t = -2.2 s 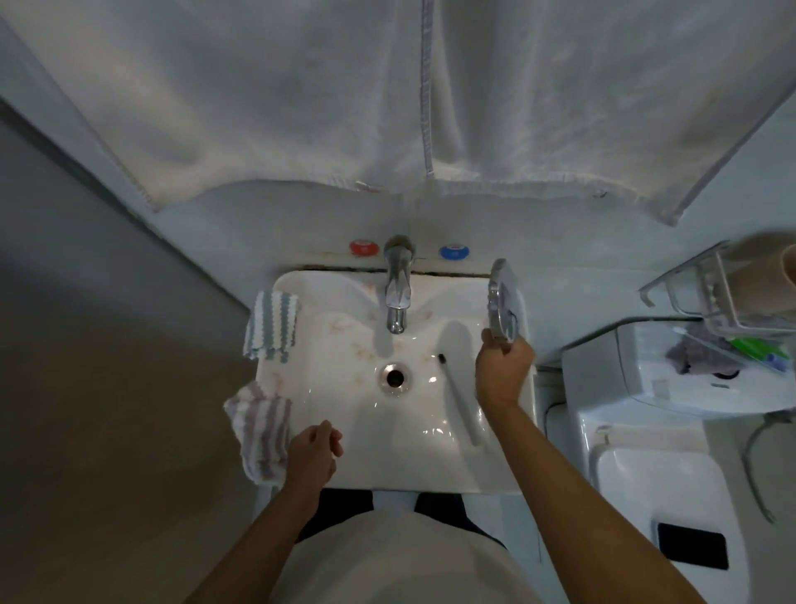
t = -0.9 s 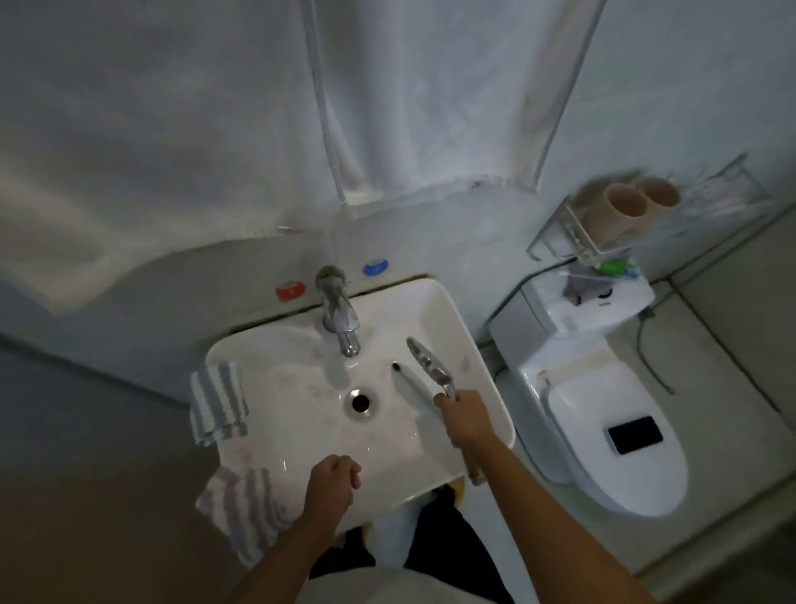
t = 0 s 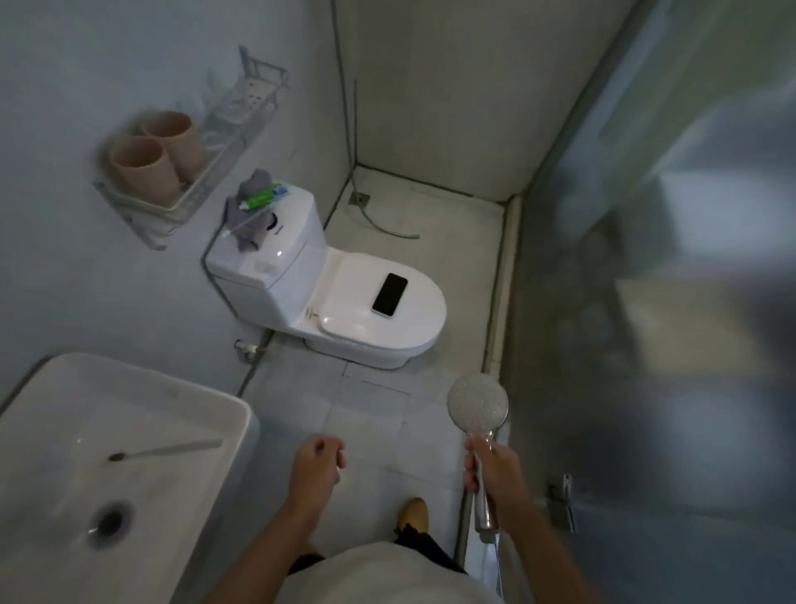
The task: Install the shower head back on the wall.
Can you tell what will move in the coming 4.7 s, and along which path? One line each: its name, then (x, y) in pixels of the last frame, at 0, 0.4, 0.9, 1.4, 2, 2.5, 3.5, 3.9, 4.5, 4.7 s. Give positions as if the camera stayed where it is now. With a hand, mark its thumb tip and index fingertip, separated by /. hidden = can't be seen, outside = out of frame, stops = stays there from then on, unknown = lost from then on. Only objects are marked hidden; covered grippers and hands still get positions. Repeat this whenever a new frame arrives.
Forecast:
chrome handheld shower head: (481, 436) (556, 417) (590, 293) (588, 189) (591, 133) (524, 100) (442, 179) (440, 179) (440, 174) (443, 159)
flexible metal shower hose: (348, 143) (348, 143) (348, 143) (348, 143) (348, 143) (348, 143) (348, 143) (376, 193) (383, 174) (386, 147)
left hand: (334, 448)/(343, 456) (431, 395)/(438, 402) (457, 291)/(465, 294) (501, 181)/(507, 183) (532, 118)/(537, 118) (470, 105)/(473, 104) (420, 220)/(418, 219) (419, 231)/(415, 230) (424, 211)/(421, 211) (429, 175)/(427, 176)
right hand: (474, 441)/(463, 455) (550, 423)/(537, 430) (585, 296)/(571, 305) (583, 189)/(572, 200) (587, 135)/(582, 141) (520, 106)/(521, 105) (441, 182)/(441, 184) (439, 181)/(439, 184) (438, 177)/(436, 177) (440, 161)/(438, 162)

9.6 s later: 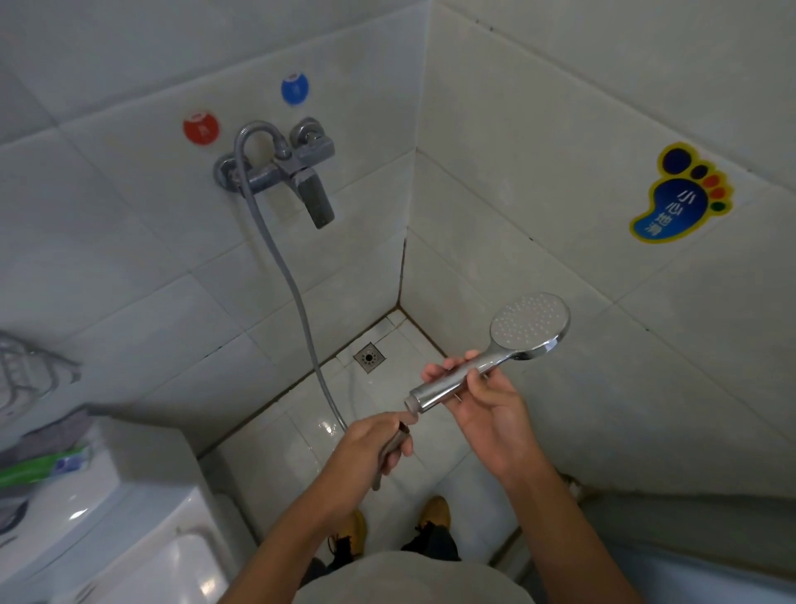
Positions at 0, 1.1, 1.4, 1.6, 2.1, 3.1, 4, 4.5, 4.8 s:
chrome handheld shower head: (493, 355) (487, 343) (485, 347) (482, 356) (482, 367) (480, 367) (487, 362) (498, 362) (491, 364)
left hand: (391, 417)/(419, 424) (398, 421)/(413, 434) (405, 429)/(412, 416) (403, 422)/(409, 414) (409, 426)/(407, 409) (404, 418)/(414, 425) (418, 437)/(409, 436) (425, 446)/(417, 438) (420, 421)/(434, 461)
right hand: (460, 369)/(459, 355) (456, 365)/(459, 350) (451, 370)/(453, 356) (451, 371)/(451, 360) (453, 374)/(459, 372) (449, 365)/(454, 379) (453, 357)/(457, 374) (460, 357)/(468, 369) (457, 363)/(465, 374)

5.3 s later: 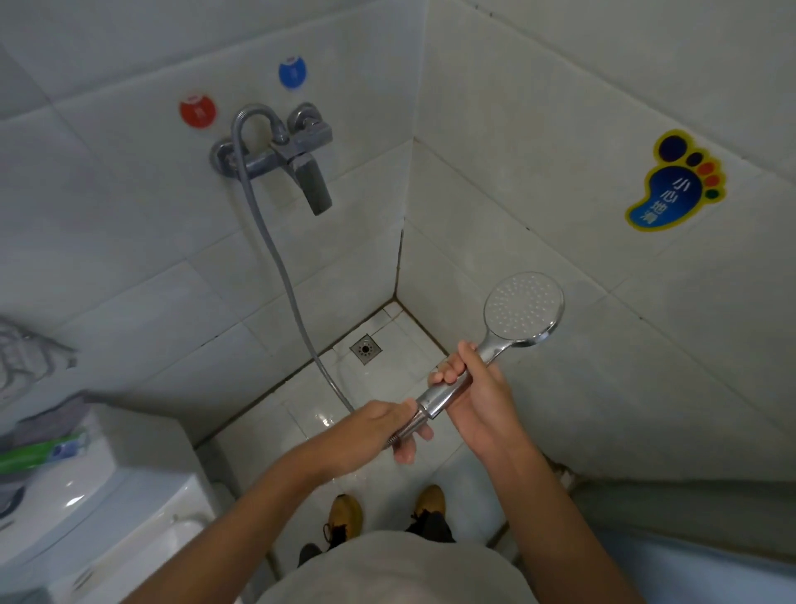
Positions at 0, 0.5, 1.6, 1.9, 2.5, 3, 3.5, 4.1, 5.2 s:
chrome handheld shower head: (491, 345) (492, 341) (485, 335) (488, 334) (498, 339) (507, 354) (516, 349) (533, 321) (519, 240)
flexible metal shower hose: (286, 284) (293, 285) (285, 284) (303, 284) (304, 286) (305, 295) (296, 286) (321, 291) (348, 300)
left hand: (415, 394)/(436, 431) (408, 388)/(437, 425) (420, 386)/(438, 424) (423, 405)/(407, 406) (432, 413)/(419, 406) (410, 409)/(418, 402) (441, 406)/(439, 416) (470, 396)/(464, 384) (311, 207)/(316, 219)
right hand: (457, 342)/(464, 355) (457, 337)/(463, 350) (454, 332)/(459, 351) (451, 331)/(458, 340) (464, 335)/(468, 349) (479, 342)/(472, 359) (489, 341)/(487, 360) (503, 314)/(503, 326) (502, 249)/(496, 266)

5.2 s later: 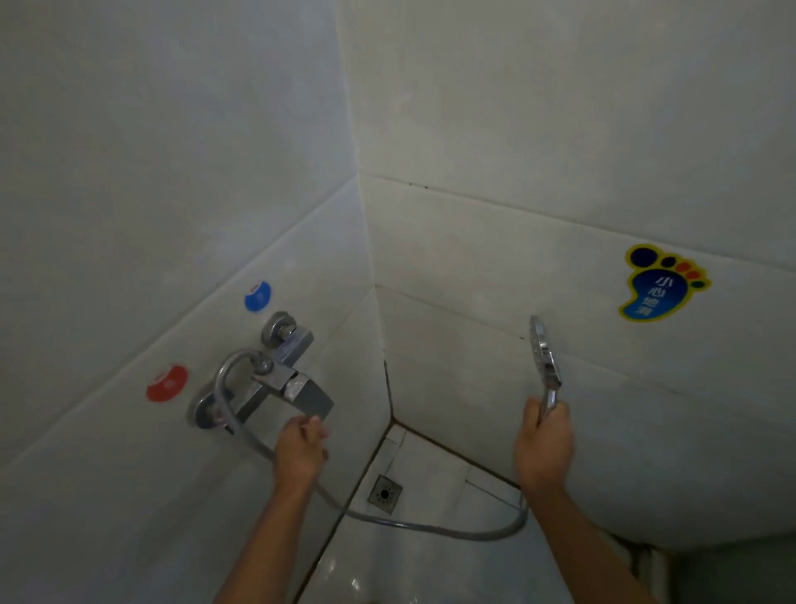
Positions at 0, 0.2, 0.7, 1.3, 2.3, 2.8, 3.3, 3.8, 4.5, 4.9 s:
chrome handheld shower head: (550, 384) (541, 371) (525, 347) (519, 344) (495, 336) (494, 334) (499, 334) (480, 333) (463, 327) (472, 325)
flexible metal shower hose: (398, 524) (392, 521) (372, 534) (376, 518) (377, 523) (376, 512) (362, 525) (386, 526) (375, 509) (373, 508)
left hand: (312, 418)/(322, 428) (316, 418)/(330, 437) (319, 420)/(335, 441) (320, 424)/(335, 442) (319, 425)/(336, 440) (320, 425)/(335, 441) (320, 426)/(335, 443) (320, 425)/(335, 439) (321, 425)/(336, 438) (328, 424)/(335, 435)
right hand: (538, 400)/(538, 418) (528, 387)/(529, 403) (515, 361)/(517, 378) (509, 358)/(511, 374) (485, 356)/(490, 369) (483, 352)/(487, 369) (485, 353)/(480, 365) (469, 353)/(478, 371) (460, 347)/(468, 356) (462, 346)/(466, 354)

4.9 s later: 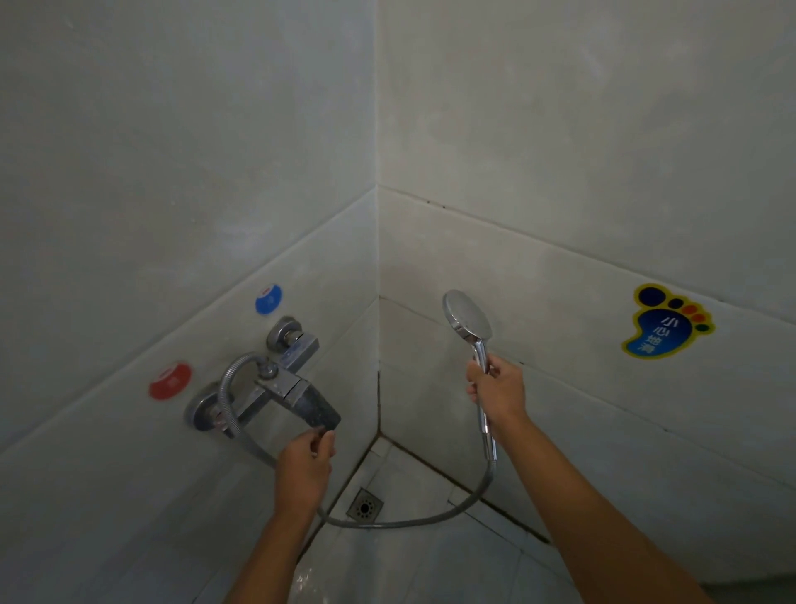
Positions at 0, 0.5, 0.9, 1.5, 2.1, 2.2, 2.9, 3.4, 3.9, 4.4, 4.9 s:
chrome handheld shower head: (479, 347) (480, 347) (480, 345) (425, 332) (396, 334) (392, 309) hidden hidden hidden hidden hidden
flexible metal shower hose: (367, 526) (363, 541) (372, 531) (340, 508) (460, 594) (481, 603) (476, 390) hidden hidden hidden hidden
left hand: (327, 435)/(333, 447) (316, 438)/(314, 455) (310, 449)/(310, 462) (358, 536)/(367, 539) (429, 379)/(425, 375) (423, 369)/(418, 372) outside unknown
right hand: (468, 367)/(471, 376) (472, 365)/(471, 371) (478, 365)/(474, 369) (431, 348)/(421, 346) (414, 344)/(395, 345) (411, 324)/(392, 322) outside unknown

